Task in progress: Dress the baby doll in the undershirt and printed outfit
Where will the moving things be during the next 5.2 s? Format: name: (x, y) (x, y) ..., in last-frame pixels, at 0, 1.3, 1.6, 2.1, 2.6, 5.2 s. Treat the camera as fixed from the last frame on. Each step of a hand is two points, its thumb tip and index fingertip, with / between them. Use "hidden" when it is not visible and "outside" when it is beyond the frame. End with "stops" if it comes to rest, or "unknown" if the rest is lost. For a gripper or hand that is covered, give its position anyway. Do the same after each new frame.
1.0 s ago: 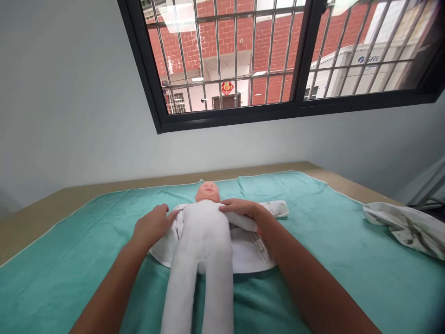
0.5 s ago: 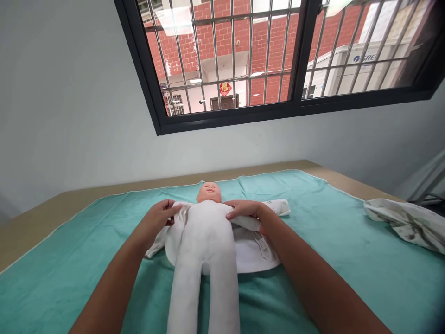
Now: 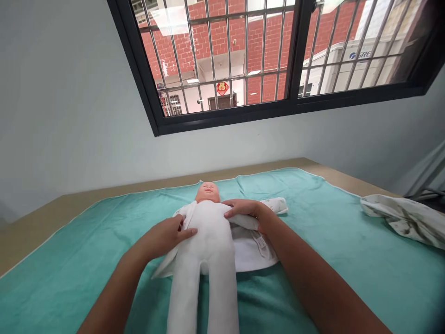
baby doll: (207, 241) (210, 216) (215, 226) (209, 220) (206, 220) hidden
white printed baby shirt: (248, 248) hidden (232, 240) (229, 240) (233, 241) hidden
left hand: (196, 227)/(185, 231) (261, 225)/(261, 219) (244, 201)/(237, 204) (234, 202)/(237, 203) (236, 203)/(238, 205) unknown

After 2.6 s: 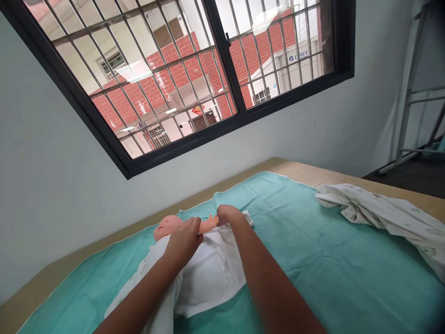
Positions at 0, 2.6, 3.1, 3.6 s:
baby doll: (160, 263) hidden hidden (168, 279)
white printed baby shirt: (207, 272) hidden (176, 255) (177, 269)

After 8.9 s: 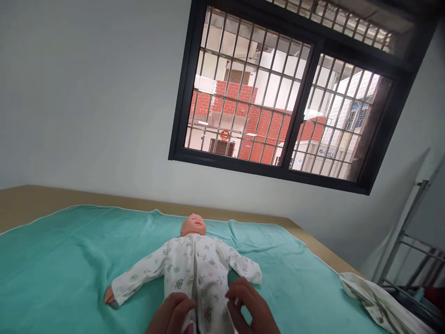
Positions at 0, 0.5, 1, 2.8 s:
white printed baby pants: (382, 306) (382, 306) (382, 306) outside
right hand: (230, 302)/(226, 305) (193, 239)/(199, 243) (199, 230)/(201, 238) (412, 329)/(400, 319)

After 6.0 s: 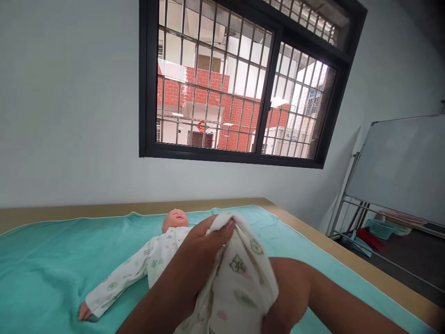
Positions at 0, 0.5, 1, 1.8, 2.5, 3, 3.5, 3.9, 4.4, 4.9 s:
baby doll: (172, 249) (172, 249) (172, 249) (172, 249) (172, 249) (172, 249) (172, 249) (172, 249) (192, 283) (183, 273)
white printed baby pants: (236, 278) (267, 267) (241, 270) (245, 260) (250, 274) outside outside outside outside outside
left hand: (236, 218)/(233, 235) (259, 260)/(260, 260) (241, 233)/(236, 241) (257, 273)/(246, 251) (244, 264)/(234, 262) outside outside outside outside (225, 326)/(227, 317)
right hand: outside/(226, 305) (243, 240)/(235, 225) (268, 318)/(224, 261) (264, 251)/(234, 231) (262, 262)/(233, 265) outside unknown

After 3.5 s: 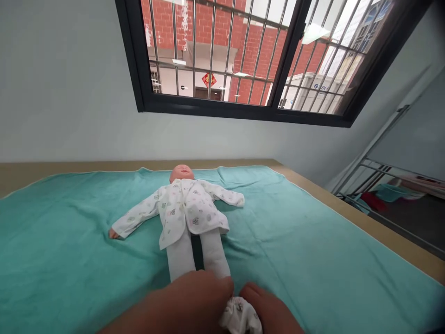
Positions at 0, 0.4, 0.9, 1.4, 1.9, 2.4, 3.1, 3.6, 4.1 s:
white printed baby pants: (241, 316) (244, 331) (246, 316) (205, 292) (216, 287) (198, 280) (198, 258) (187, 233) (202, 247)
left hand: (233, 325)/(228, 320) outside/(245, 309) (244, 323)/(253, 307) (222, 249)/(225, 244) (224, 267)/(225, 256) (208, 247)/(201, 248) (195, 227)/(196, 231) unknown

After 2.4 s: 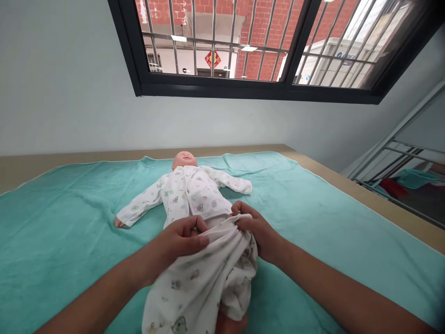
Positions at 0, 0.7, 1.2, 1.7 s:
white printed baby pants: (202, 276) (202, 253) (189, 226) (206, 242)
left hand: (212, 243)/(205, 243) (199, 220)/(200, 223) unknown
right hand: (236, 227)/(236, 217) (206, 259)/(202, 245) (204, 246)/(199, 235) (209, 224)/(193, 222)

